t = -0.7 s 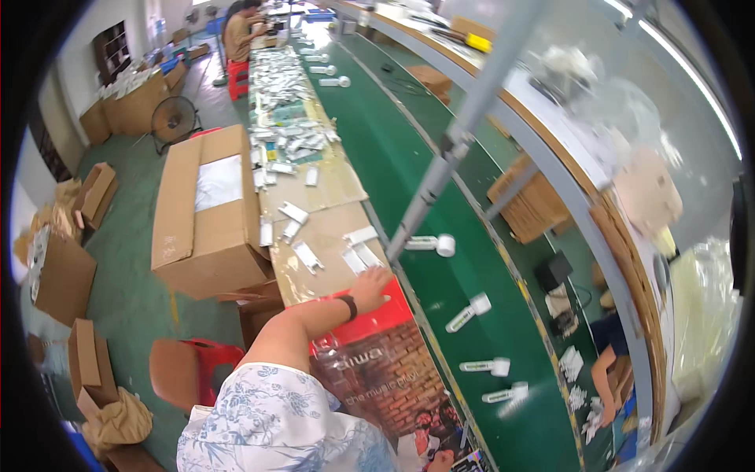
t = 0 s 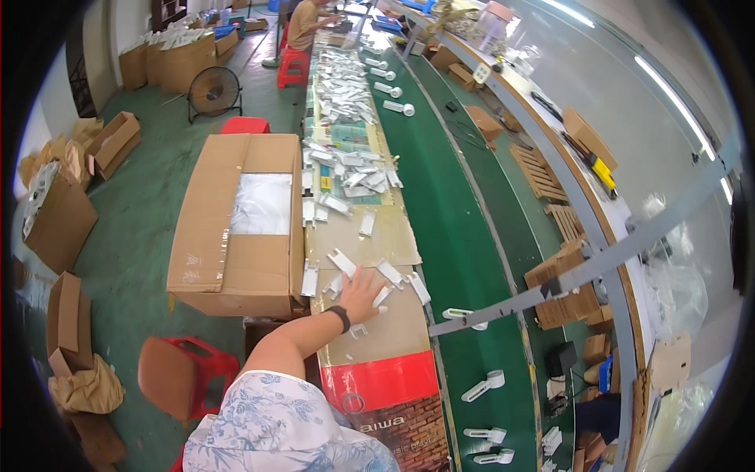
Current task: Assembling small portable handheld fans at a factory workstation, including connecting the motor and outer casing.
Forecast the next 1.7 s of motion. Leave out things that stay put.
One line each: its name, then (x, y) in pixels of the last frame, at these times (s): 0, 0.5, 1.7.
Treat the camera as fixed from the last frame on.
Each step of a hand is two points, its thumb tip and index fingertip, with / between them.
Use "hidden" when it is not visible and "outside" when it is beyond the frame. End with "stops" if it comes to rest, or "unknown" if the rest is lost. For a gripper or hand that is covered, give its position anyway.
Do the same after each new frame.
white plastic fan casing cover: (342, 262) (377, 248) hidden
left hand: (380, 310)/(384, 281) (370, 284)/(376, 262) (406, 293)/(426, 286)
right hand: (436, 458)/(436, 461) (442, 434)/(443, 436) (377, 471)/outside

